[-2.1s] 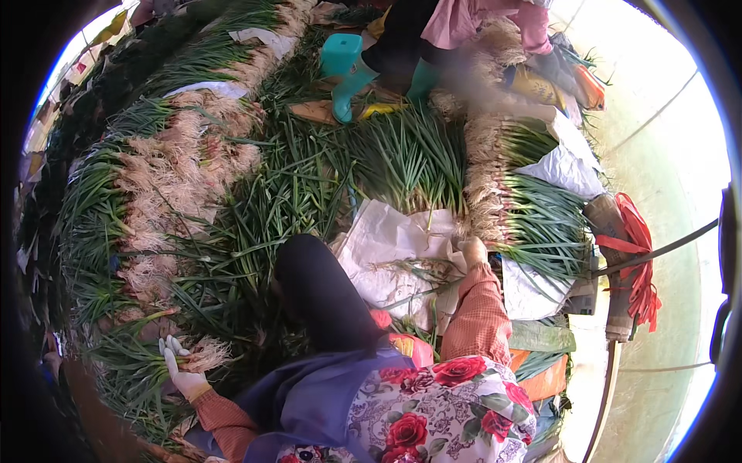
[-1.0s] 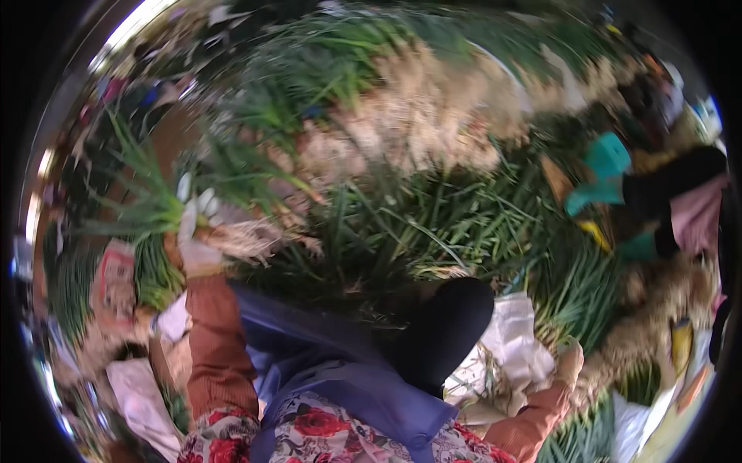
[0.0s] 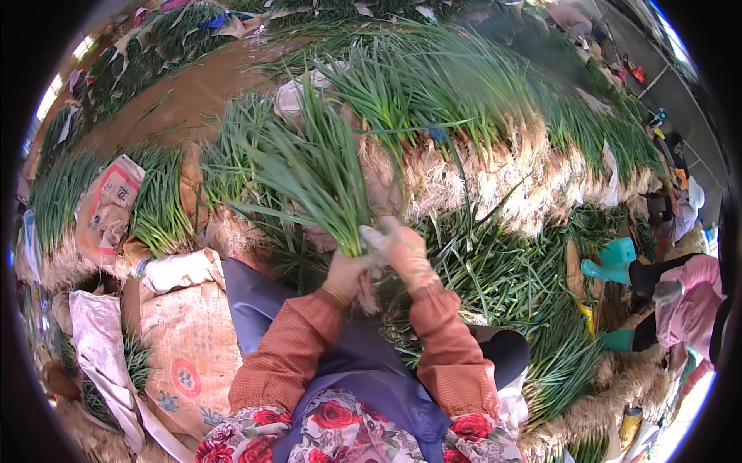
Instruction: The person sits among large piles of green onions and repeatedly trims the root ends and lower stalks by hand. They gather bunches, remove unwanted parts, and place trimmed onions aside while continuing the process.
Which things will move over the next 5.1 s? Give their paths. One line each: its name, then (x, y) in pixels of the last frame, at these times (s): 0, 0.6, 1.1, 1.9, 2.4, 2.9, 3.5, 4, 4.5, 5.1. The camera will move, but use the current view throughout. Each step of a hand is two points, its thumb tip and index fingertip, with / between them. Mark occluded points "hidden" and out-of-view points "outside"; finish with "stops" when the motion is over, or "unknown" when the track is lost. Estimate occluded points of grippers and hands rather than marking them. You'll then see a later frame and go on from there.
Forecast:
bunch of green onions: (339, 214) (266, 215) (311, 178) (278, 185) (291, 207) (293, 226) (281, 206) (290, 212) (296, 211) (272, 220)
single green onion: hidden hidden hidden hidden (346, 182) (346, 182) (357, 176) (336, 206) (317, 202) hidden
left hand: (372, 258)/(368, 239) (299, 231)/(299, 205) (330, 194)/(335, 189) (322, 204)/(320, 194) (332, 231)/(334, 233) (322, 257)/(323, 253) (305, 231)/(311, 216) (322, 230)/(322, 217) (325, 235)/(330, 220) (304, 239)/(304, 218)
right hand: (371, 232)/(379, 232) (381, 242)/(386, 225) (343, 242)/(343, 226) (380, 185)/(373, 187) (367, 248)/(372, 246) (353, 223)/(350, 222) (381, 209)/(379, 203) (363, 239)/(361, 229) (359, 268)/(361, 247) (401, 213)/(389, 206)

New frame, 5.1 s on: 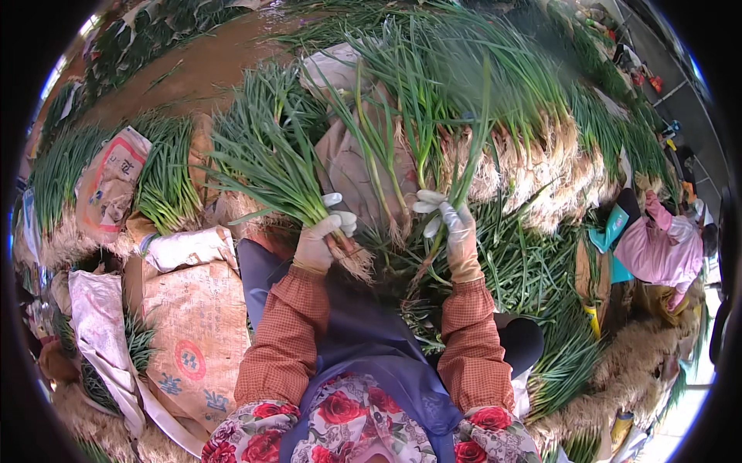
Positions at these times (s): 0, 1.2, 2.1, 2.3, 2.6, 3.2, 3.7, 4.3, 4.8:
bunch of green onions: (301, 199) (311, 184) (366, 195) (378, 200) (379, 197) (335, 172) (327, 130) (312, 151) (344, 171)
single green onion: (466, 179) (328, 158) (390, 186) hidden hidden hidden hidden hidden hidden
single green onion: (391, 176) (394, 166) (416, 181) (397, 194) hidden hidden hidden hidden hidden
single green onion: (422, 162) (422, 162) (422, 162) (422, 162) (425, 195) (576, 393) hidden hidden hidden
left hand: (336, 221)/(336, 198) (345, 215)/(350, 199) (396, 222)/(406, 203) (400, 227)/(409, 208) (411, 222)/(421, 213) (350, 178)/(358, 164) (362, 135)/(368, 120) (346, 172)/(351, 156) (378, 202)/(386, 199)
right hand: (442, 202)/(429, 194) (406, 213)/(407, 208) (428, 239)/(422, 233) (434, 243)/(427, 240) (453, 253)/(463, 238) (557, 394)/(560, 394) (489, 166)/(487, 155) (433, 160)/(438, 156) (412, 212)/(415, 211)

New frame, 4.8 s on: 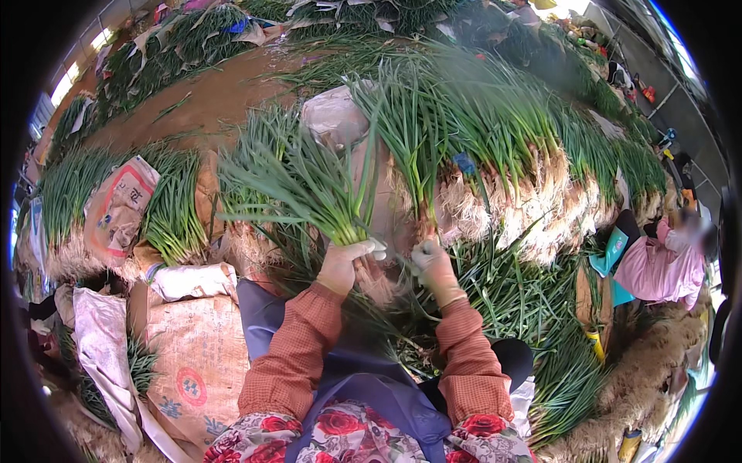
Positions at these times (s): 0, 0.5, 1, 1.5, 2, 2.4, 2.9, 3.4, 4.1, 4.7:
bunch of green onions: (339, 218) (346, 237) (320, 202) (373, 212) (346, 226) (345, 236) (338, 237) (342, 216) (342, 243) (322, 238)
left hand: (371, 246)/(378, 243) (382, 265)/(379, 257) (358, 228)/(353, 206) (393, 240)/(398, 233) (372, 248)/(383, 244) (370, 266)/(376, 258) (358, 257)/(369, 254) (378, 234)/(384, 219) (361, 264)/(367, 265) (345, 250)/(351, 245)
right hand: (404, 254)/(407, 253) (449, 242)/(430, 236) (442, 295)/(442, 291) (403, 258)/(410, 256) (389, 265)/(388, 258) (399, 231)/(403, 238) (440, 248)/(429, 246) (405, 237)/(412, 231) (416, 237)/(411, 240) (457, 244)/(455, 234)

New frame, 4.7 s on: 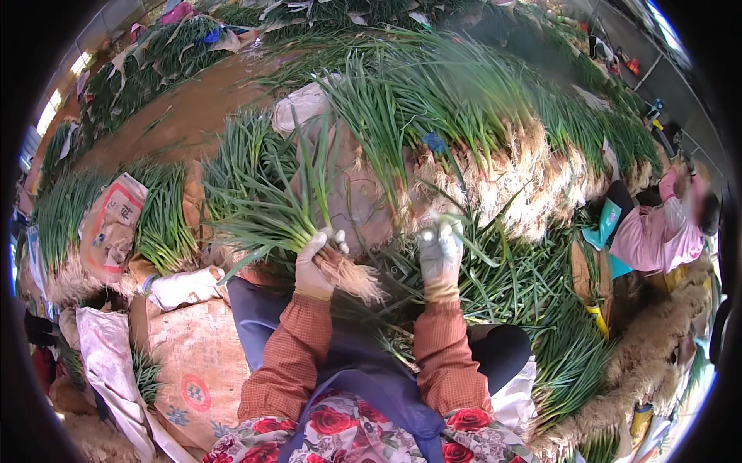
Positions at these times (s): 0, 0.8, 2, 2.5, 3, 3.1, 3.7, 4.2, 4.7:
bunch of green onions: (299, 229) (312, 218) (311, 241) (328, 246) (331, 252) (342, 251) (323, 250) (332, 255) (256, 199)
thin green onion: hidden (405, 178) (407, 205) (407, 205) (407, 205) (407, 205) (407, 205) (407, 205) (383, 258)
left hand: (322, 238)/(328, 233) (331, 239)/(336, 227) (329, 256)/(337, 247) (343, 271)/(353, 257) (350, 277)/(360, 268) (356, 279)/(364, 270) (336, 277)/(347, 275) (341, 280)/(350, 265) (271, 215)/(274, 194)
right hand: (434, 223)/(433, 213) (397, 219)/(408, 214) (392, 239)/(387, 240) (380, 256)/(380, 260) (401, 230)/(394, 229) (369, 240)/(368, 242) (351, 275)/(351, 287) (419, 313)/(426, 310) (397, 259)/(406, 255)

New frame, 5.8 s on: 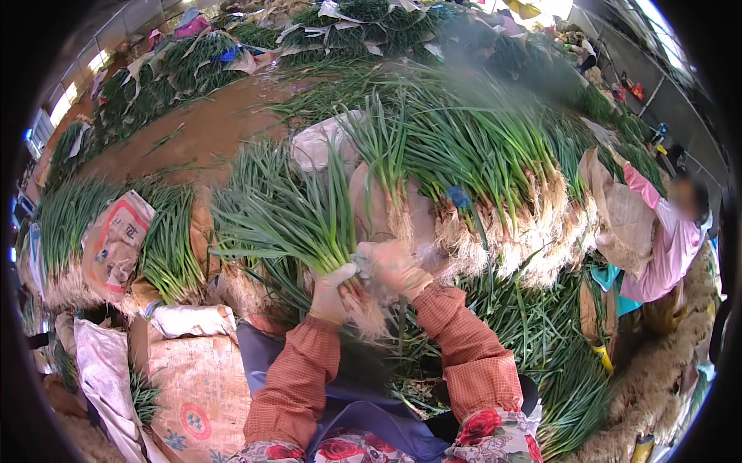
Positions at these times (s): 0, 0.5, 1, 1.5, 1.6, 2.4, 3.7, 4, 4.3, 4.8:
bunch of green onions: (325, 245) (316, 246) (329, 257) (319, 278) (316, 278) (319, 286) (306, 279) (315, 244) (323, 236) (308, 250)
single green onion: hidden hidden hidden (388, 194) (388, 194) (388, 194) (388, 194) (392, 185) (358, 213) hidden
left hand: (351, 268)/(355, 264) (328, 265)/(340, 246) (350, 280)/(358, 264) (324, 299)/(342, 285) (321, 300)/(341, 286) (339, 306)/(359, 301) (300, 308)/(322, 272) (324, 267)/(342, 249) (342, 254)/(357, 248) (308, 269)/(327, 249)
right hand: (356, 257)/(362, 259) (388, 212)/(396, 209) (361, 246)/(361, 257) (359, 270)/(345, 272) (353, 279)/(339, 278) (374, 289)/(364, 283) (364, 306)/(356, 287) (390, 231)/(401, 229) (372, 266)/(380, 263) (358, 232)/(367, 234)

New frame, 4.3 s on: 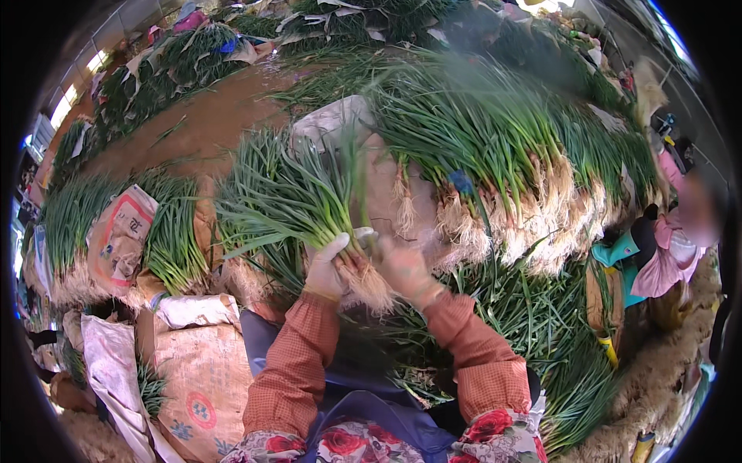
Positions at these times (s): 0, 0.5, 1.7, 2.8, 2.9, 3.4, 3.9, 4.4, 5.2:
bunch of green onions: (325, 220) (310, 235) (372, 254) (366, 272) (362, 270) (360, 252) (409, 256) (384, 280) (395, 271)
single green onion: hidden hidden hidden hidden hidden (501, 179) (446, 231) (414, 256) hidden
left hand: (344, 239)/(360, 233) (310, 253)/(330, 234) (381, 280)/(395, 273) (379, 295)/(389, 279) (372, 295)/(380, 280) (368, 281)/(386, 263) (406, 281)/(419, 270) (382, 304)/(400, 303) (384, 300)/(401, 280)
right hand: (376, 251)/(384, 248) (362, 216)/(370, 218) (407, 290)/(417, 282) (474, 259)/(462, 259) (435, 274)/(422, 274) (490, 211)/(488, 223) (449, 286)/(451, 283) (408, 271)/(398, 275) (486, 228)/(480, 230)

